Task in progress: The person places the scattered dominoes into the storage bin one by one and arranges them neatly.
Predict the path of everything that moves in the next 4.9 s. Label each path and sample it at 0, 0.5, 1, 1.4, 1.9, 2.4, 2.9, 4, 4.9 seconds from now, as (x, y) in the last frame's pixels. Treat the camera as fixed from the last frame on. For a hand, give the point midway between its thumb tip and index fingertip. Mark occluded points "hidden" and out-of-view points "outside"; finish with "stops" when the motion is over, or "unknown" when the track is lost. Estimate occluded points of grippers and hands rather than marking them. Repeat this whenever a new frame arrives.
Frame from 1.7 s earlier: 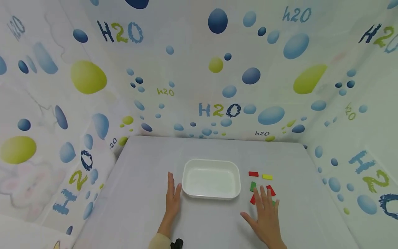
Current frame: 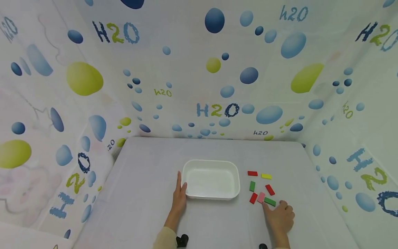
green domino: (270, 201) (271, 201) (270, 200) (270, 201) (275, 201) (276, 198) (273, 189) (244, 170) (215, 169)
right hand: (269, 205) (268, 204) (267, 202) (268, 203) (272, 202) (273, 199) (269, 189) (240, 171) (211, 169)

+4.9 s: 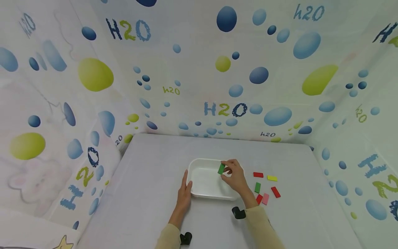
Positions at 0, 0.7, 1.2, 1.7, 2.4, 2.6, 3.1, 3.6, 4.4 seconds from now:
green domino: (221, 169) (205, 173) (200, 177) (196, 178) stops
right hand: (216, 168) (200, 173) (195, 177) (191, 177) (191, 178) (191, 178) (191, 178) (193, 176) (216, 175)

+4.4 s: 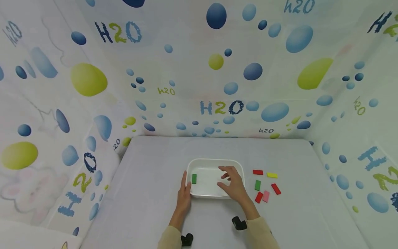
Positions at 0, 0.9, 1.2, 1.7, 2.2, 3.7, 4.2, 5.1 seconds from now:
right hand: (214, 175) (269, 181) (276, 185) (275, 191) stops

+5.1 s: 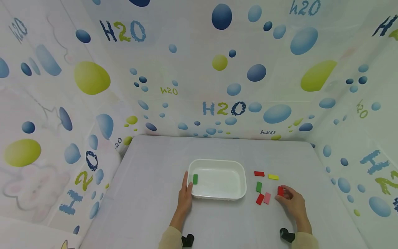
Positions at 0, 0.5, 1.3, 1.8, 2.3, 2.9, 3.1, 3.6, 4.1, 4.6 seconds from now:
red domino: (280, 191) (282, 190) (269, 176) (243, 170) (222, 171) (206, 174) (204, 175) (201, 177) stops
right hand: (274, 191) (275, 191) (262, 175) (237, 169) (216, 171) (201, 174) (199, 175) (195, 177) stops

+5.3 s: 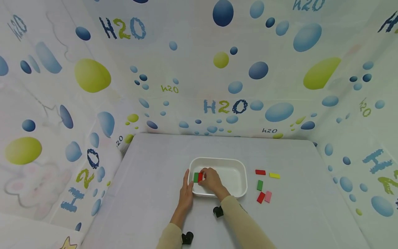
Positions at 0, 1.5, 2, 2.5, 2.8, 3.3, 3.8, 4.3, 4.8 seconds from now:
right hand: (195, 178) (209, 167) (250, 169) (272, 187) (269, 194) (266, 196) (264, 196) (265, 196) (269, 196)

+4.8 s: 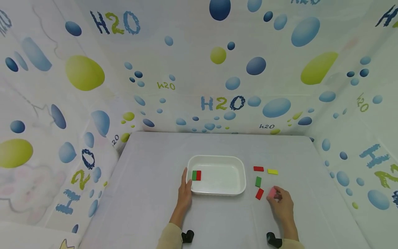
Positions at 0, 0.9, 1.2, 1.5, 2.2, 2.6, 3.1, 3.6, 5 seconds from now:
pink domino: (272, 192) (277, 189) (277, 184) (273, 177) (250, 165) (235, 164) (219, 164) (211, 167) (204, 172)
right hand: (267, 192) (272, 188) (271, 182) (268, 175) (244, 164) (229, 162) (213, 164) (204, 167) (198, 172)

